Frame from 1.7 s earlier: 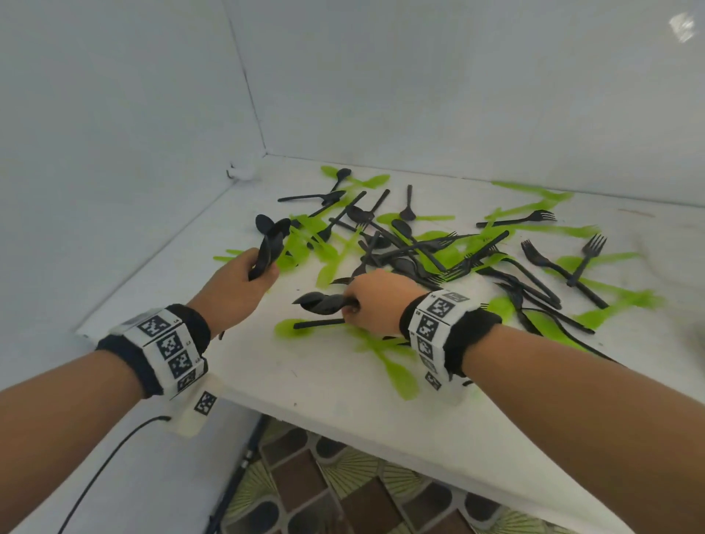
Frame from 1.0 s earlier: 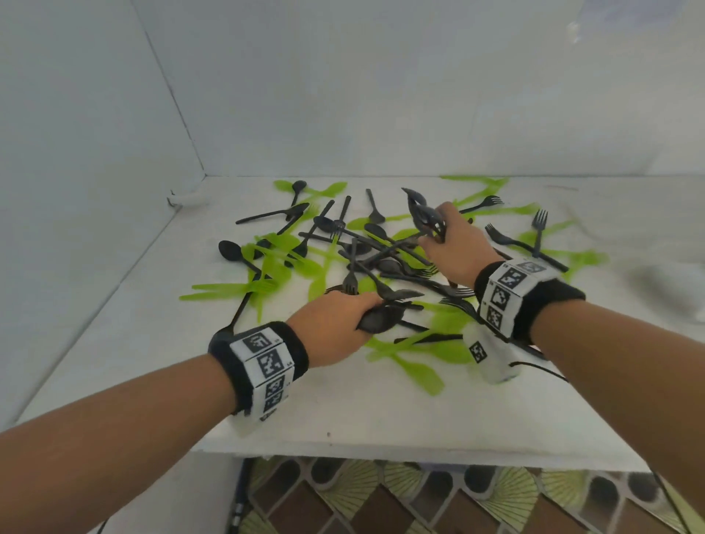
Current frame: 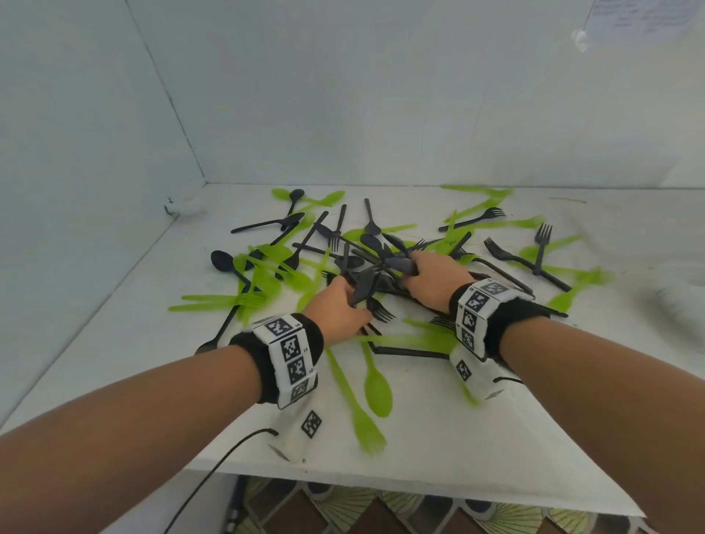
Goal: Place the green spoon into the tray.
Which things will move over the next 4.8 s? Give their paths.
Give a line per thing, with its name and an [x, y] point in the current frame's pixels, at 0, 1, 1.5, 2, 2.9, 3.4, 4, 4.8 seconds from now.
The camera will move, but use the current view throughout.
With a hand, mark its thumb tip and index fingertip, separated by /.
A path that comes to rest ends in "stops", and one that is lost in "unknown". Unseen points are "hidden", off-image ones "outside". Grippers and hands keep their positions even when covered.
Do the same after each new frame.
bunch of black plastic spoons: [365, 285] [303, 281] [324, 288] [335, 330] [230, 349] [270, 248] [407, 218] [461, 246]
bunch of black plastic spoons: [398, 262] [376, 250] [399, 212] [397, 221] [267, 252] [376, 221] [455, 226] [492, 235]
left hand: [368, 311]/[357, 298] [306, 312]/[301, 300] [316, 319]/[314, 317] [325, 345]/[316, 340] [208, 345]/[230, 337] [274, 261]/[276, 264] [416, 245]/[416, 247] [465, 262]/[467, 266]
right hand: [406, 275]/[409, 278] [388, 263]/[397, 267] [396, 235]/[404, 227] [393, 240]/[400, 238] [267, 268]/[272, 270] [363, 231]/[363, 235] [444, 229]/[437, 226] [484, 232]/[474, 233]

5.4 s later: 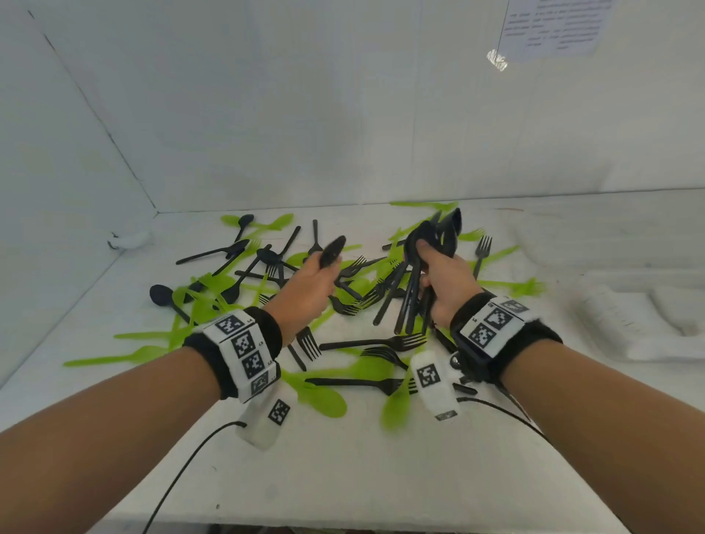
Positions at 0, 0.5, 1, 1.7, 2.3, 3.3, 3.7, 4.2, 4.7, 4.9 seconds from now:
bunch of black plastic spoons: [331, 253] [341, 272] [296, 263] [301, 255] [314, 255] [315, 267] [293, 267] [287, 277] [290, 251] [346, 264]
bunch of black plastic spoons: [424, 255] [368, 261] [352, 247] [361, 250] [351, 248] [339, 280] [325, 262] hidden hidden hidden
left hand: [339, 262]/[347, 264] [347, 268]/[365, 261] [300, 264]/[312, 261] [305, 243]/[309, 252] [323, 253]/[329, 257] [321, 268]/[325, 267] [300, 264]/[301, 267] [290, 256]/[310, 257] [289, 250]/[297, 246] [318, 266]/[317, 249]
right hand: [419, 241]/[413, 252] [339, 254]/[332, 260] [337, 248]/[330, 257] [346, 247]/[353, 252] [348, 256]/[333, 250] [326, 270]/[307, 269] [328, 263]/[319, 270] [283, 294]/[283, 250] [302, 295]/[298, 294] [374, 276]/[368, 264]

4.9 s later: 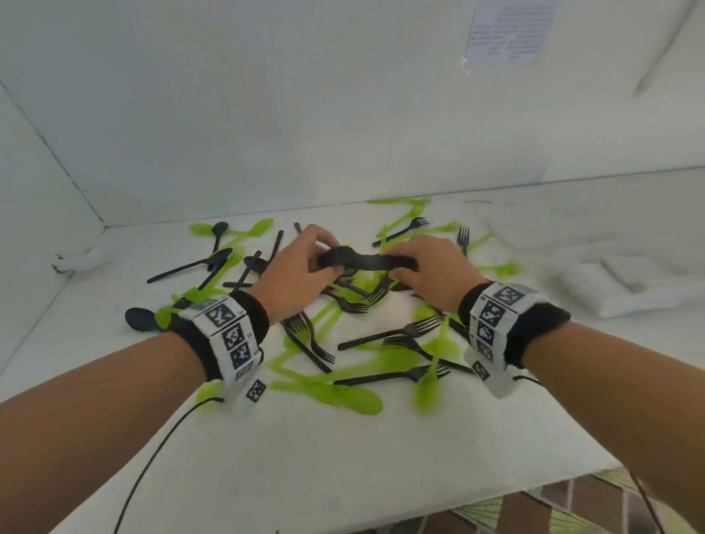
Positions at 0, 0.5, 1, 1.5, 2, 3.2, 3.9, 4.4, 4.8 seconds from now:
bunch of black plastic spoons: [363, 261] [475, 235] [536, 211] [531, 207] [506, 215] [503, 222] [508, 218] stops
left hand: [338, 266]/[336, 248] [471, 241]/[479, 224] [542, 209]/[542, 202] [540, 198]/[533, 200] [511, 211]/[509, 204] [521, 198]/[511, 196] [480, 229]/[438, 231] [340, 349]/[313, 353] [236, 376]/[219, 382]
right hand: [392, 270]/[382, 259] [523, 237]/[510, 230] [598, 204]/[583, 203] [588, 194]/[569, 196] [555, 196]/[540, 198] [548, 202]/[545, 205] [513, 202]/[479, 194] [385, 323]/[370, 296] [279, 349]/[281, 320]

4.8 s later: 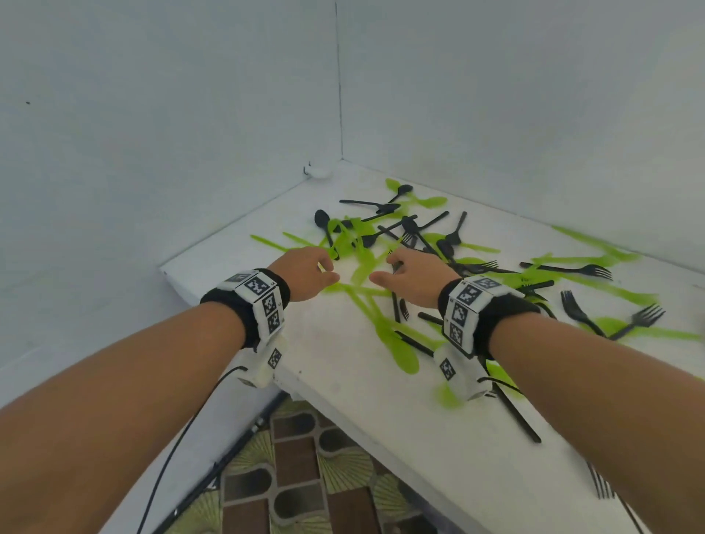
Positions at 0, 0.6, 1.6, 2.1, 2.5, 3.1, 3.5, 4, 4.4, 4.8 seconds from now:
bunch of black plastic spoons: hidden hidden [355, 178] [357, 189] [376, 179] [381, 185] [378, 175] [417, 214] [422, 230] [420, 179]
bunch of black plastic spoons: hidden [363, 238] [380, 201] [348, 224] [381, 176] [412, 217] [406, 219] [450, 238] [456, 228] [432, 240]
left hand: [338, 273]/[329, 272] [327, 230]/[317, 230] [349, 187]/[347, 192] [347, 195]/[341, 192] [372, 188]/[366, 189] [366, 199]/[361, 194] [366, 188]/[361, 189] [409, 220]/[402, 223] [412, 238]/[406, 229] [412, 188]/[413, 194]
right hand: [370, 273]/[389, 262] [371, 238]/[369, 233] [391, 206]/[390, 214] [359, 219]/[356, 219] [385, 185]/[390, 185] [414, 234]/[422, 237] [414, 226]/[424, 236] [458, 254]/[464, 259] [465, 243]/[465, 247] [439, 260]/[446, 252]

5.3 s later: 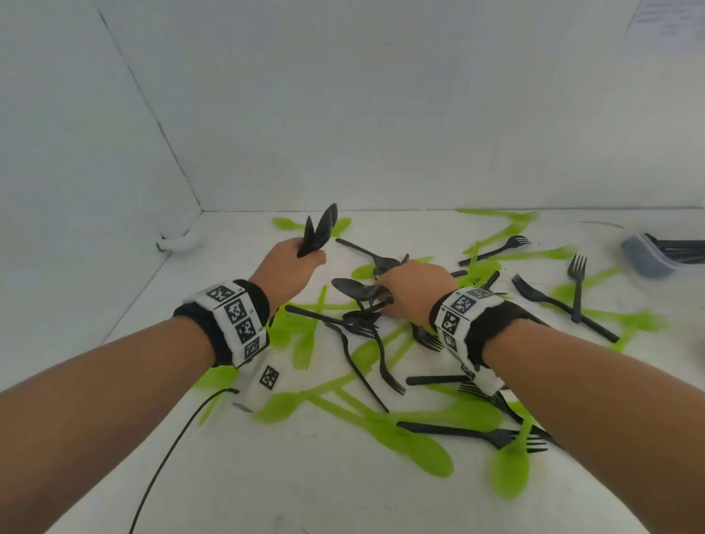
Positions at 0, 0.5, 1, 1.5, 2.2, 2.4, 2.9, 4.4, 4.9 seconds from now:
bunch of black plastic spoons: [318, 232] [313, 252] [332, 243] [359, 244] [384, 240] [377, 236] [423, 234] [396, 258] [419, 259]
bunch of black plastic spoons: [361, 291] [362, 300] [394, 256] [401, 271] [422, 258] [441, 246] [520, 240] [473, 273] [464, 262]
left hand: [324, 252]/[321, 258] [318, 271]/[316, 277] [336, 262]/[335, 265] [346, 255]/[345, 261] [372, 252]/[366, 247] [369, 251]/[362, 247] [427, 254]/[419, 264] [399, 270]/[402, 279] [439, 280]/[441, 285]
right hand: [382, 301]/[387, 298] [381, 311]/[387, 309] [399, 271]/[407, 277] [420, 293]/[428, 299] [424, 279]/[433, 271] [442, 260]/[442, 260] [510, 257]/[505, 253] [474, 292]/[483, 308] [439, 281]/[441, 290]

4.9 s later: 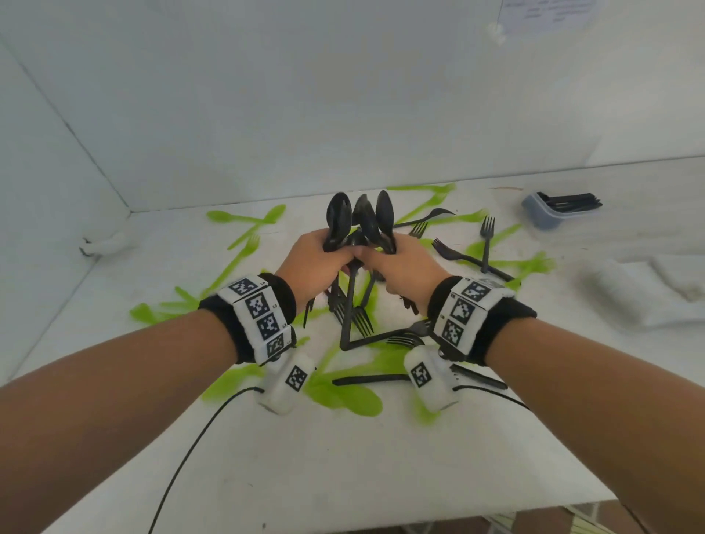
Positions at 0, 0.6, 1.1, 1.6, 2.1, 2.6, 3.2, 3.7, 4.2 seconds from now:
bunch of black plastic spoons: [337, 229] [420, 248] [386, 249] [423, 259] [419, 260] [389, 258] [393, 255] [393, 242] [375, 246]
bunch of black plastic spoons: [376, 227] [467, 232] [497, 227] [470, 236] [477, 239] [460, 243] [460, 234] [454, 231] [435, 233]
left hand: [357, 247]/[360, 251] [438, 262]/[437, 276] [410, 256]/[413, 267] [432, 284]/[426, 270] [444, 274]/[438, 273] [414, 264]/[421, 273] [411, 266]/[397, 277] [401, 251]/[404, 244] [394, 240]/[400, 242]
right hand: [356, 246]/[359, 255] [438, 248]/[435, 251] [476, 230]/[473, 237] [447, 244]/[442, 253] [462, 243]/[454, 247] [437, 245]/[431, 252] [441, 236]/[429, 241] [437, 231]/[424, 236] [419, 238]/[410, 244]

